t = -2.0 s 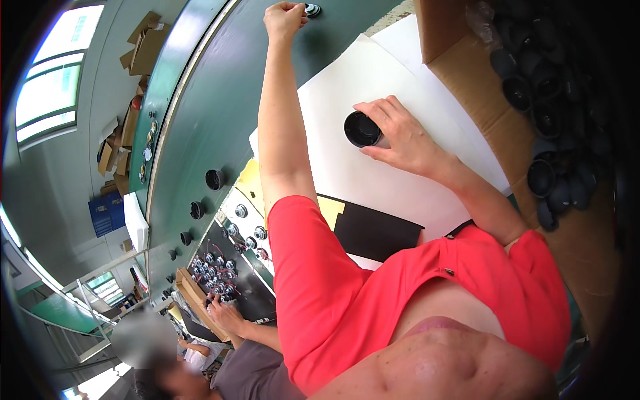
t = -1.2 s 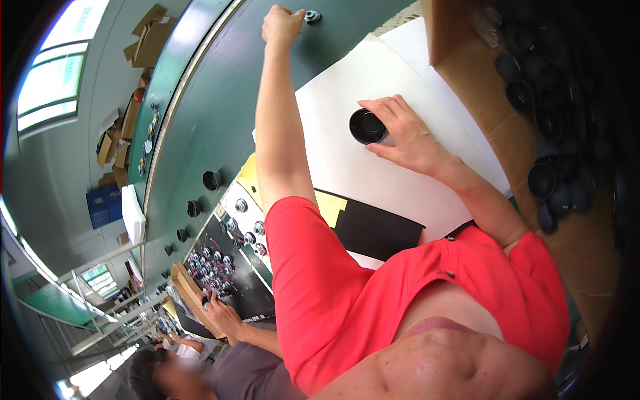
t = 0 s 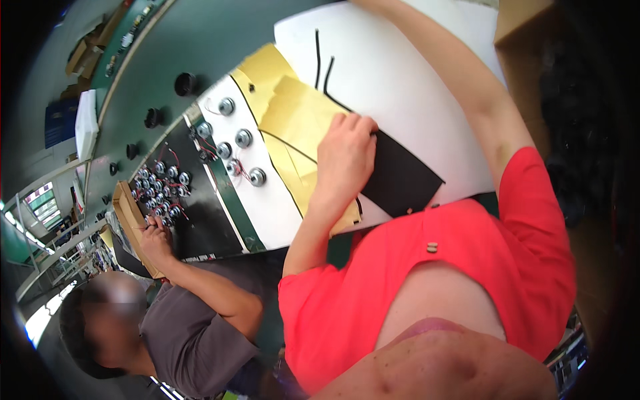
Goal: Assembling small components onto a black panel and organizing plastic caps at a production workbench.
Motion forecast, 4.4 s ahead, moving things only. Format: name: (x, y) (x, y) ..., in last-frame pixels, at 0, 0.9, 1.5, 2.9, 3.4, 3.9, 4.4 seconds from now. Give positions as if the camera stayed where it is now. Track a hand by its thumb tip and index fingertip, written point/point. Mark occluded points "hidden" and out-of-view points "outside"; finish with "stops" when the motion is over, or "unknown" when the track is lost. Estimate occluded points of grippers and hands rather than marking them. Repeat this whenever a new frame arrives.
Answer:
black plastic cap: hidden hidden (551, 98) (450, 73) (442, 75) (405, 149) (429, 97)
small black foam pad: hidden hidden hidden hidden hidden (368, 125) (387, 89)
left hand: (374, 139)/(373, 131) (364, 131)/(360, 131) (358, 127)/(354, 127) (367, 126)/(362, 127) (366, 123)/(363, 122) (364, 125)/(360, 124) (384, 90)/(379, 88)
right hand: outside (488, 57)/(489, 43) (556, 109)/(563, 95) (444, 90)/(437, 51) (437, 98)/(433, 57) (417, 170)/(388, 138) (430, 118)/(418, 75)

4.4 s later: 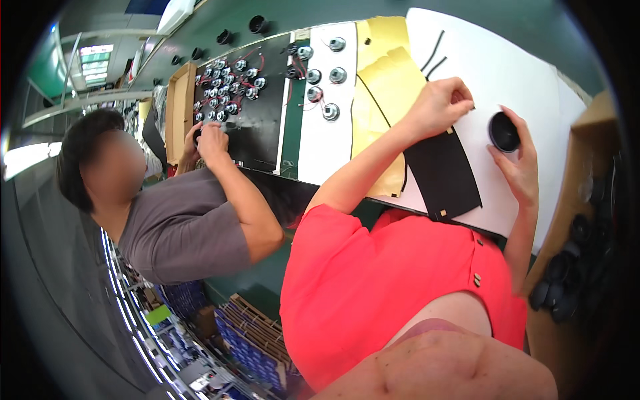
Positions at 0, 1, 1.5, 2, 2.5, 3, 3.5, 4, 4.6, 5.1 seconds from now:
black plastic cap: (503, 132) (514, 123) stops
right hand: (495, 149)/(503, 110) (506, 130)/(519, 104) stops

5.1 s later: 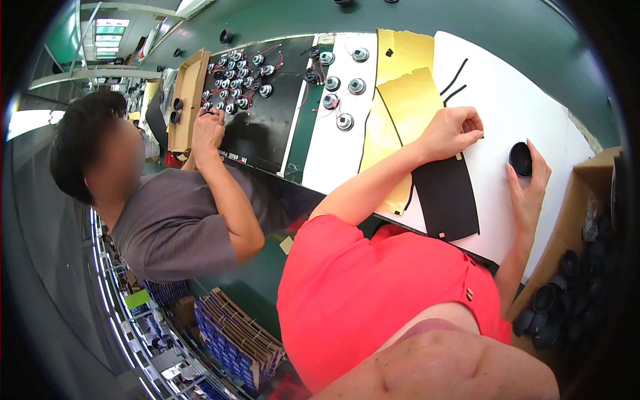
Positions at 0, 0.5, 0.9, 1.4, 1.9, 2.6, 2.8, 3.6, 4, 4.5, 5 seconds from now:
small black foam pad: (482, 137) (483, 136) (483, 136) (482, 136) (482, 136) (480, 136) (480, 135) (530, 88) (566, 84) hidden hidden
left hand: (480, 136)/(478, 133) (480, 135)/(478, 132) (480, 135)/(478, 133) (479, 135)/(477, 132) (479, 136)/(477, 133) (478, 136)/(476, 133) (477, 135)/(475, 132) (529, 84)/(524, 83) (567, 81)/(564, 81) (569, 43)/(566, 43) (548, 39)/(545, 39)
right hand: (513, 168)/(529, 143) (513, 164)/(534, 141) (516, 165)/(537, 144) (516, 165)/(535, 146) (518, 167)/(538, 150) (518, 169)/(536, 151) (515, 170)/(535, 153) stops

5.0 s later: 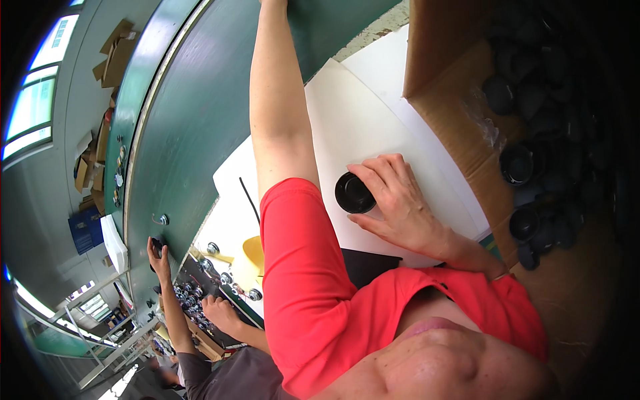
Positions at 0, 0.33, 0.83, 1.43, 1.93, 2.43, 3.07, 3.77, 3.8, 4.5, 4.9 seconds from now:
black plastic cap: (355, 192) (359, 189) (370, 194) (338, 231) (339, 232) (319, 170) (254, 35) hidden hidden hidden hidden
left hand: (266, 13)/(268, 17) (210, 92)/(215, 93) (203, 300)/(206, 293) (335, 53)/(336, 44) (299, 240)/(300, 230) (316, 247)/(311, 242) (322, 250)/(318, 247) (317, 248)/(314, 248) (320, 249)/(316, 249) (314, 246)/(312, 246) (309, 243)/(307, 242)
right hand: (359, 214)/(356, 169) (361, 215)/(354, 170) (365, 208)/(364, 166) (367, 181)/(361, 143) (359, 186)/(360, 143) (344, 143)/(339, 102) (269, 40)/(262, 10) (331, 216)/(304, 194) (340, 230)/(313, 210) (347, 230)/(319, 214) (347, 229)/(320, 213)

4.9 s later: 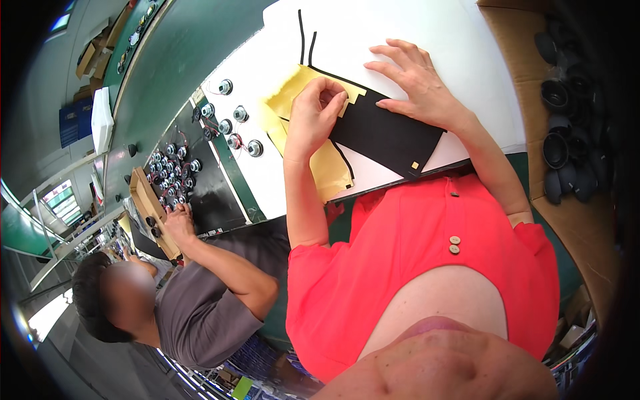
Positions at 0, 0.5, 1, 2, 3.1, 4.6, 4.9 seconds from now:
small black foam pad: (346, 95) (371, 73) (372, 74) (377, 72) (373, 77) (348, 53) (343, 48)
left hand: (344, 97)/(340, 97) (368, 77)/(366, 73) (370, 77)/(369, 75) (373, 75)/(371, 72) (368, 79)/(365, 79) (343, 57)/(339, 58) (337, 52)/(335, 53)
right hand: (388, 97)/(370, 65) (384, 99)/(374, 64) (384, 94)/(381, 79) (390, 79)/(390, 76) (383, 83)/(385, 81) (392, 40)/(385, 32) (395, 38)/(387, 34)

